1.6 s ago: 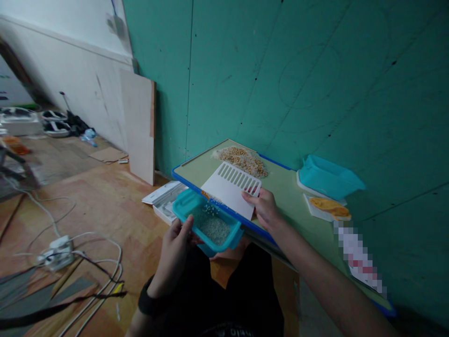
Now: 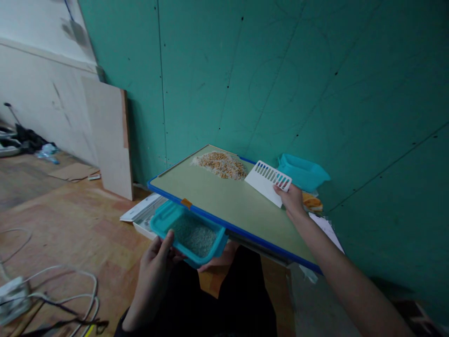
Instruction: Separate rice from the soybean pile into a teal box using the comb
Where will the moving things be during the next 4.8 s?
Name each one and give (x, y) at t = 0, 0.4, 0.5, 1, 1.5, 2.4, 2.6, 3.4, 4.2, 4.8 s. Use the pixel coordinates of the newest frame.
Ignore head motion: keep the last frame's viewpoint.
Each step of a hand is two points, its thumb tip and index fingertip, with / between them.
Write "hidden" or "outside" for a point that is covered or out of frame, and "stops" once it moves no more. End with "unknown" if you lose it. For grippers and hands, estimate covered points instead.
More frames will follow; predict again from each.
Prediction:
white plastic comb scraper: (267, 182) (266, 180) (265, 180) (220, 168) (204, 156) (202, 156) (202, 156) (200, 158) stops
left hand: (177, 233)/(174, 245) (176, 232)/(173, 243) (177, 233)/(173, 244) (173, 235)/(172, 244) (170, 237)/(173, 244) stops
right hand: (274, 186)/(276, 186) (272, 183)/(275, 183) (271, 184)/(273, 184) (225, 174)/(227, 174) (207, 163)/(207, 162) (207, 162)/(210, 162) (207, 162)/(209, 162) (207, 164)/(208, 164) (206, 165)/(205, 162) (203, 164)/(205, 166)

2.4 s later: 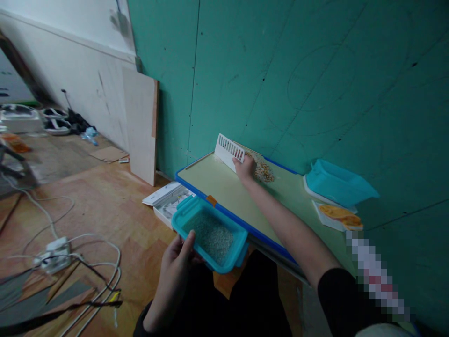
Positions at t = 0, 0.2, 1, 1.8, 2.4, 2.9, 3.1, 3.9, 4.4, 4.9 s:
white plastic comb scraper: (229, 153) (228, 152) (227, 154) (225, 155) (227, 153) (211, 166) (205, 168) (206, 168) (205, 167) (211, 163)
right hand: (234, 159)/(235, 160) (233, 159)/(235, 159) (233, 160)/(233, 161) (232, 162)/(231, 158) (231, 161)/(232, 163) (211, 170)/(215, 160) (207, 169)/(217, 160) (204, 173)/(213, 162) (201, 169)/(211, 159) (209, 166)/(218, 158)

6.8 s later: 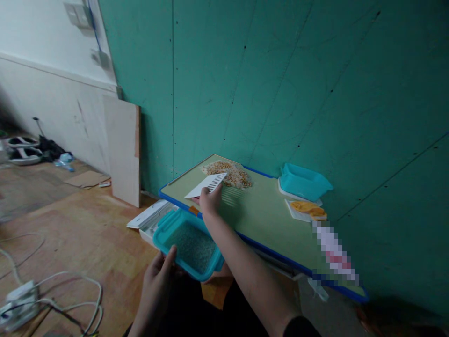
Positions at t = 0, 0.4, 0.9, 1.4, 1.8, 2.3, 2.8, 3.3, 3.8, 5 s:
white plastic comb scraper: (208, 185) (209, 188) (234, 187) (231, 185) (229, 179) (229, 178) (229, 180) (224, 177) (224, 177) (220, 175)
right hand: (205, 189)/(212, 181) (207, 191)/(215, 182) (239, 190)/(236, 184) (236, 187)/(232, 182) (234, 183)/(231, 177) (235, 182)/(232, 176) (235, 183)/(232, 178) (231, 181)/(227, 176) (231, 178)/(226, 174) (225, 174)/(221, 172)

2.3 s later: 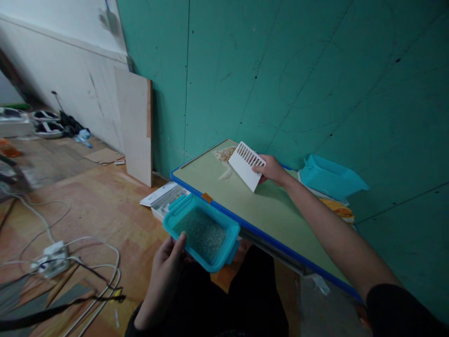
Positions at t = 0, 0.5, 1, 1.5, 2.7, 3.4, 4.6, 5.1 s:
white plastic comb scraper: (246, 166) (246, 167) (241, 164) (241, 164) (236, 162) (228, 159) (229, 187) (298, 186)
teal plastic box with rice: (201, 232) (202, 232) (202, 232) (202, 232) (202, 232) (202, 232) (206, 234) (212, 234)
left hand: (188, 235)/(188, 243) (188, 235)/(189, 243) (188, 235)/(188, 243) (187, 234)/(187, 245) (187, 235)/(187, 245) (187, 235)/(185, 246) (193, 237)/(192, 244) (204, 240)/(200, 238)
right hand: (253, 170)/(250, 164) (253, 171)/(250, 166) (248, 169)/(244, 163) (248, 166)/(242, 161) (241, 161)/(236, 158) (230, 158)/(227, 157) (245, 191)/(233, 187) (300, 183)/(297, 182)

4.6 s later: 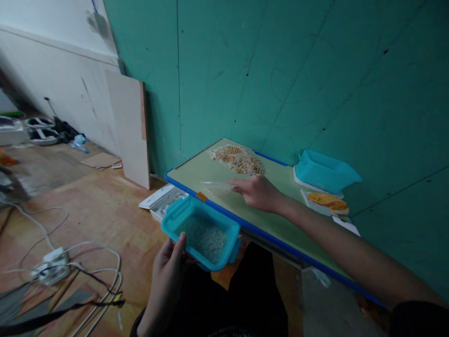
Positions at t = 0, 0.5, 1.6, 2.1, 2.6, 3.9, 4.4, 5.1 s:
white plastic comb scraper: (223, 185) (292, 181) (267, 185) (232, 182) (222, 178) (272, 188) (257, 200) (244, 200)
left hand: (188, 235)/(187, 242) (199, 238)/(196, 237) (197, 236)/(194, 242) (192, 236)/(191, 242) (192, 235)/(191, 241) (193, 236)/(192, 243) (193, 235)/(193, 239) (192, 233)/(193, 237)
right hand: (238, 189)/(228, 185) (294, 178)/(291, 178) (270, 183)/(269, 186) (238, 185)/(237, 187) (230, 181)/(228, 183) (275, 179)/(276, 174) (259, 192)/(258, 186) (248, 193)/(247, 187)

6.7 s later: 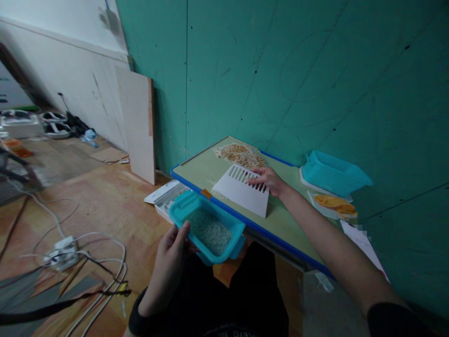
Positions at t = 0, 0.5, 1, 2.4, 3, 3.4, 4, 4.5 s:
white plastic comb scraper: (243, 189) (235, 191) (259, 186) (233, 190) (251, 180) (257, 188) (233, 184) (227, 187)
teal plastic box with rice: (207, 227) (203, 222) (202, 222) (202, 222) (202, 222) (202, 221) (199, 221) (199, 217)
left hand: (192, 223)/(191, 234) (191, 219)/(190, 228) (190, 221)/(191, 228) (190, 220)/(191, 228) (188, 221)/(188, 228) (188, 220)/(188, 228) (186, 216)/(185, 226) (187, 215)/(186, 226)
right hand: (246, 183)/(245, 178) (239, 184)/(238, 178) (262, 179)/(260, 171) (236, 182)/(235, 176) (254, 173)/(254, 165) (259, 181)/(258, 174) (235, 178)/(234, 172) (230, 180)/(230, 175)

